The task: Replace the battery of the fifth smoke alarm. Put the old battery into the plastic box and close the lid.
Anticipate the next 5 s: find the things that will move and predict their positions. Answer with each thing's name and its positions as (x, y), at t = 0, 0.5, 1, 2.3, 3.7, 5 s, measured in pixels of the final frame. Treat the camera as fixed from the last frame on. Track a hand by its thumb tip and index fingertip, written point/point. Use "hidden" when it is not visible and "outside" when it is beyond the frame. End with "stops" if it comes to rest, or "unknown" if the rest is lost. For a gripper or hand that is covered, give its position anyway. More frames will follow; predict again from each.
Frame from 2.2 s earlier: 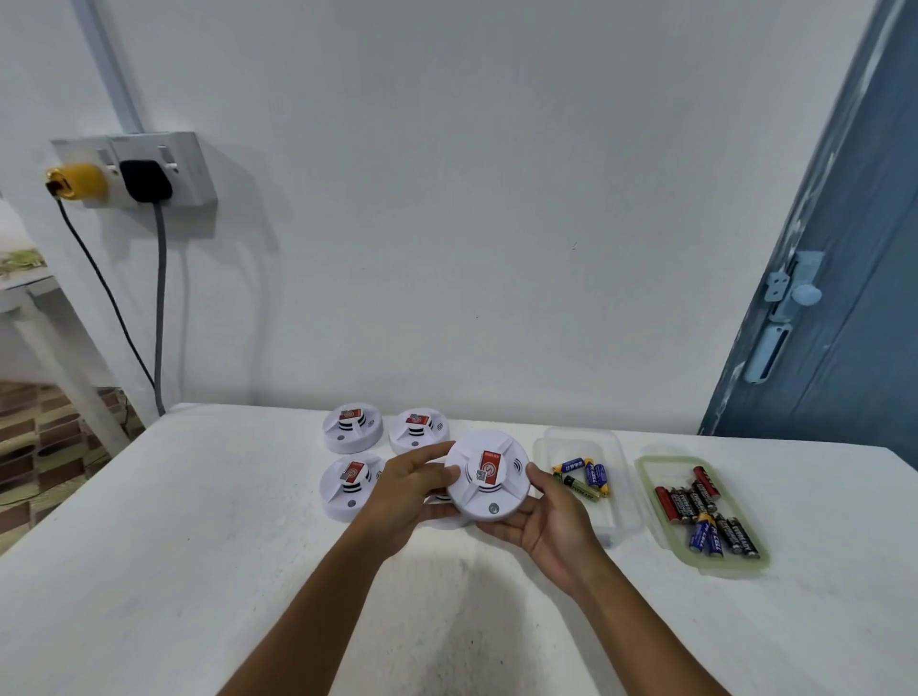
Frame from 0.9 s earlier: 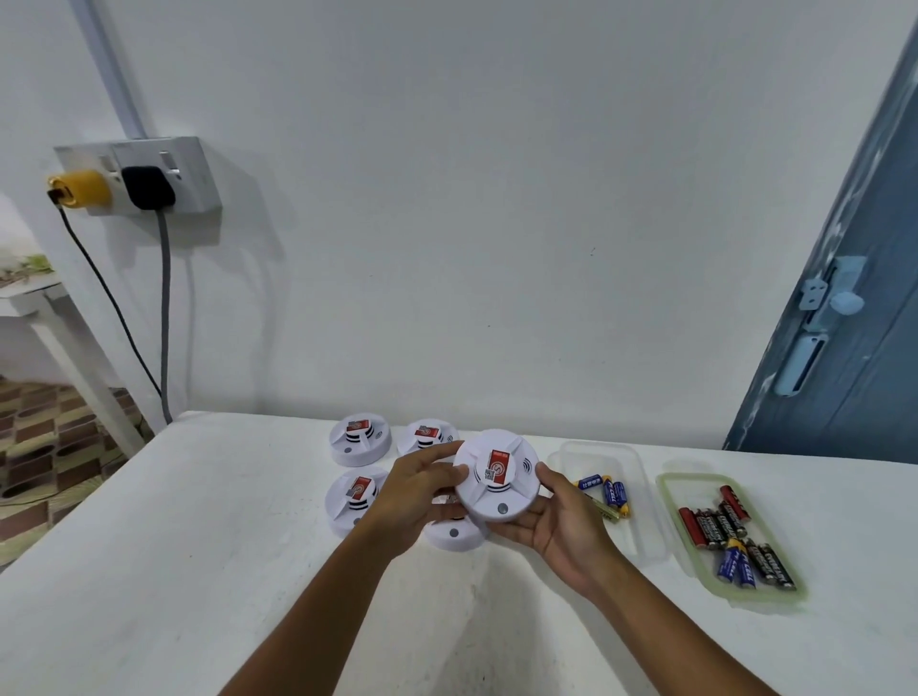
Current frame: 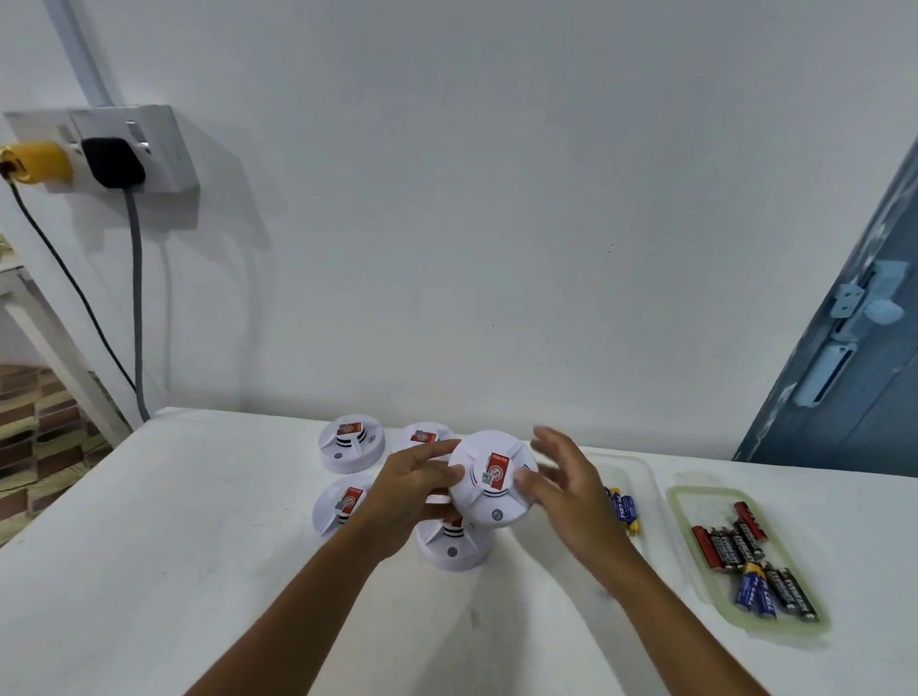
white round smoke alarm: (493, 478) (485, 447) (495, 465) (501, 457) stops
bunch of blue and black batteries: (773, 591) (773, 591) (773, 591) (773, 591) (744, 568) (610, 524)
left hand: (458, 469)/(469, 450) (443, 424)/(447, 398) (438, 468)/(448, 432) (487, 481)/(501, 455) (790, 605)/(746, 558) (623, 565)/(613, 535)
right hand: (516, 471)/(524, 435) (479, 471)/(485, 407) (493, 483)/(495, 426) (500, 475)/(494, 454) (780, 582)/(771, 532) (637, 511)/(662, 514)

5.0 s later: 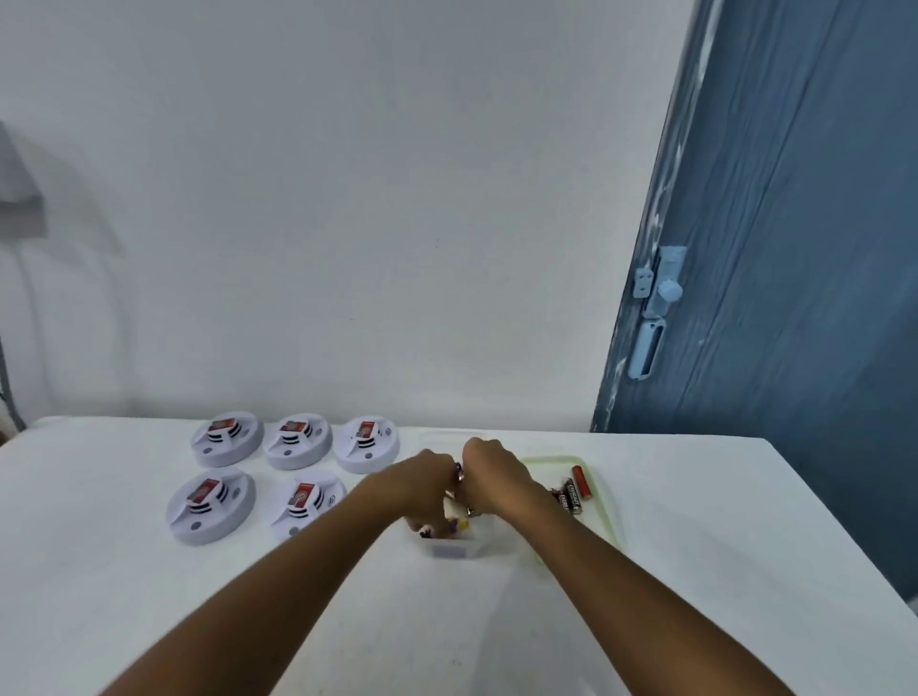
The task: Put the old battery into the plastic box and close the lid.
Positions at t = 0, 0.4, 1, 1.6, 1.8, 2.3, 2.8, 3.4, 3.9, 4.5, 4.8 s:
bunch of blue and black batteries: (456, 495) (461, 532) (461, 532) (461, 532) (461, 532) (461, 532) (461, 532) (461, 532) (461, 532) hidden hidden
bunch of black batteries: (565, 498) (565, 498) (564, 504) (563, 499) (565, 500) (563, 492) (559, 491) (451, 498) (454, 506) (458, 516) (458, 516)
red battery: (581, 482) hidden hidden hidden hidden hidden hidden hidden (566, 501) (469, 470) (453, 501)
left hand: (444, 527)/(442, 502) (501, 492)/(511, 473) (578, 528)/(547, 496) (555, 518)/(545, 494) (555, 516)/(542, 496) (550, 515)/(533, 487) (549, 513)/(529, 483) (446, 525)/(437, 483) (549, 503)/(555, 466) (430, 439)/(441, 430) (453, 489)/(452, 469)
right hand: (461, 479)/(474, 478) (568, 466)/(557, 459) (565, 537)/(571, 501) (570, 527)/(570, 504) (571, 522)/(573, 502) (574, 510)/(577, 495) (569, 518)/(572, 497) (463, 527)/(465, 494) (564, 532)/(551, 475) (460, 487)/(451, 463) (488, 454)/(486, 440)

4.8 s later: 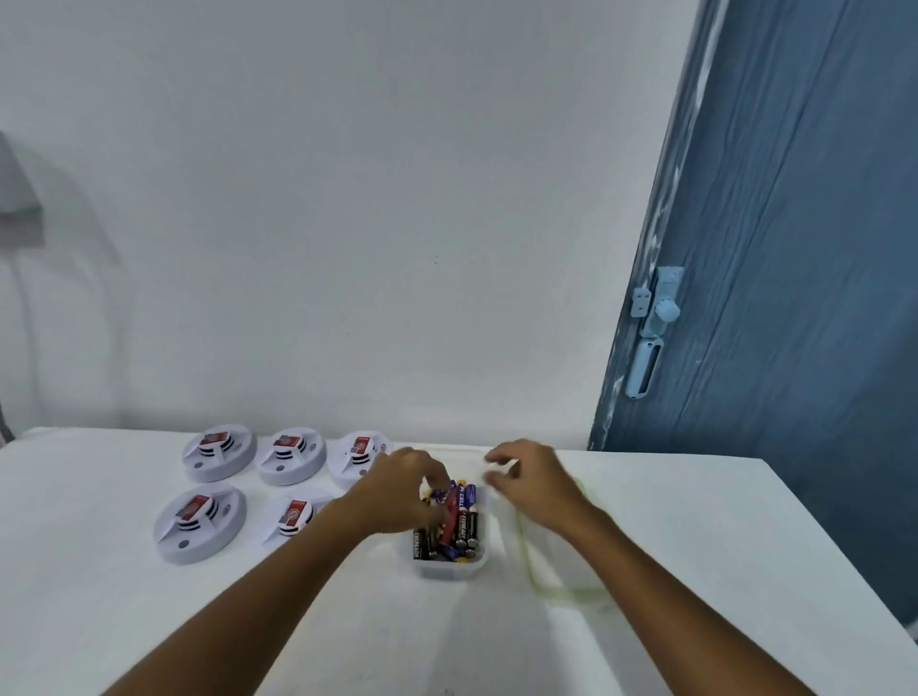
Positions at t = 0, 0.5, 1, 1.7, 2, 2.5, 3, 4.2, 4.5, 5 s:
green-rimmed plastic lid: (564, 541) (562, 533) (537, 425) (447, 489) (444, 508) (447, 505) (454, 504) (451, 516) (448, 516) (444, 512)
left hand: (449, 509)/(448, 488) (493, 485)/(501, 478) (529, 426)/(533, 424) (409, 476)/(400, 465) (407, 494)/(390, 479) (409, 491)/(391, 466) (443, 488)/(462, 472) (442, 542)/(437, 517) (433, 535)/(435, 524) (421, 523)/(417, 472)
right hand: (485, 474)/(483, 459) (600, 524)/(621, 524) (531, 435)/(527, 443) (494, 486)/(501, 478) (491, 503)/(500, 495) (494, 502)/(503, 491) (427, 600)/(453, 498) (418, 453)/(402, 440) (417, 460)/(413, 444) (462, 490)/(495, 464)

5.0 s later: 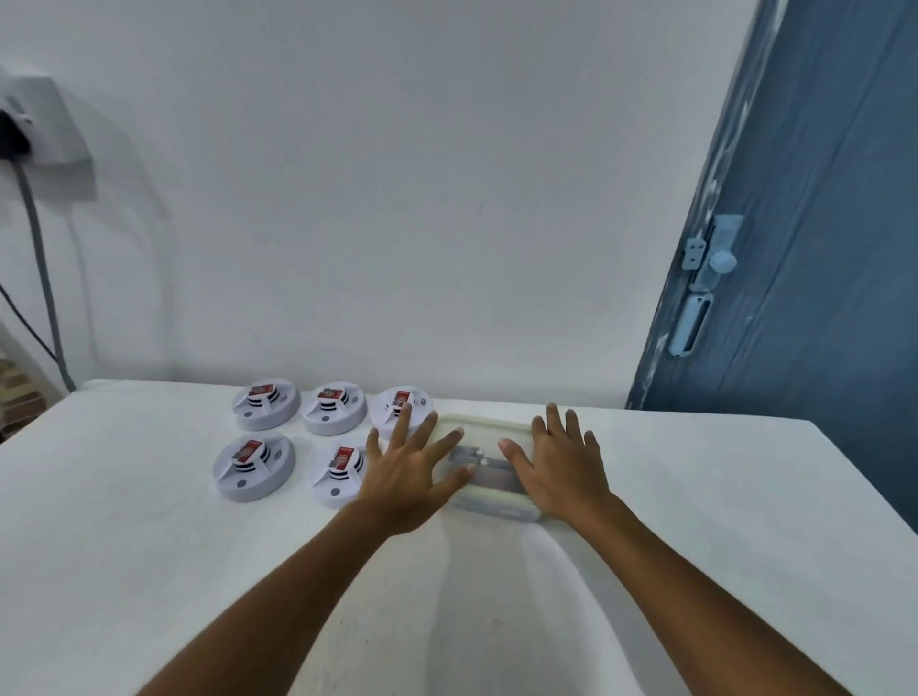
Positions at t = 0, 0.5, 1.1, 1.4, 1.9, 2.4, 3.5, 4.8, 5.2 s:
left hand: (469, 466)/(460, 422) (476, 521)/(458, 430) (473, 510)/(451, 455) (476, 510)/(471, 449) (464, 469)/(466, 434) (484, 519)/(484, 452) (495, 532)/(481, 445) (465, 506)/(482, 419) (464, 497)/(485, 420)
right hand: (505, 439)/(535, 417) (488, 489)/(503, 436) (491, 508)/(503, 428) (494, 465)/(501, 435) (519, 448)/(523, 441) (486, 524)/(507, 458) (474, 404)/(454, 394) (492, 509)/(489, 419) (485, 505)/(490, 422)

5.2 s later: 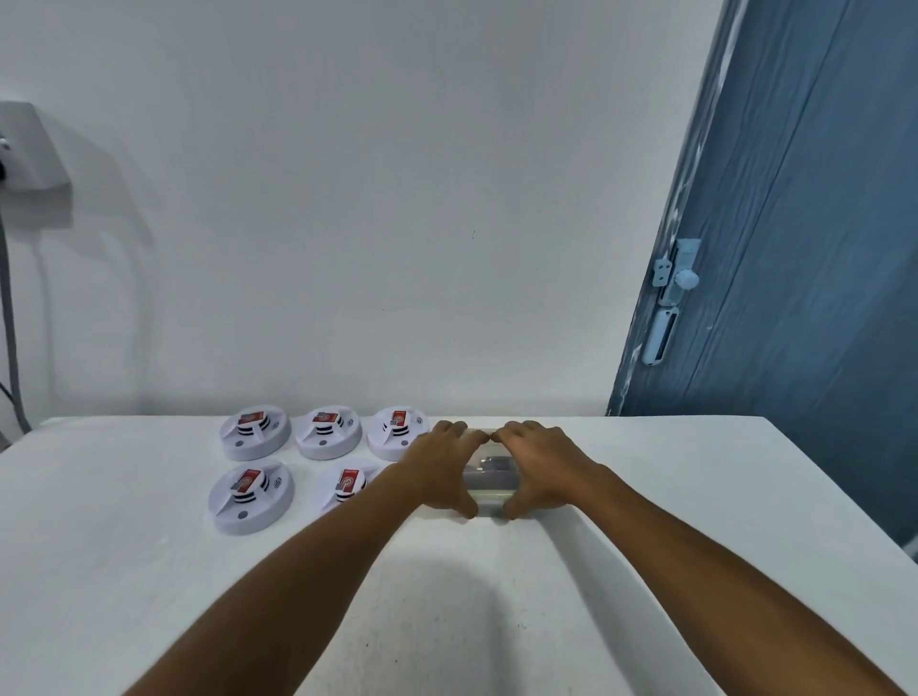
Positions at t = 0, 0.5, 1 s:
left hand: (473, 510)/(486, 434) (455, 477)/(441, 461) (455, 486)/(447, 485)
right hand: (495, 515)/(491, 435) (507, 468)/(526, 443) (512, 467)/(513, 433)

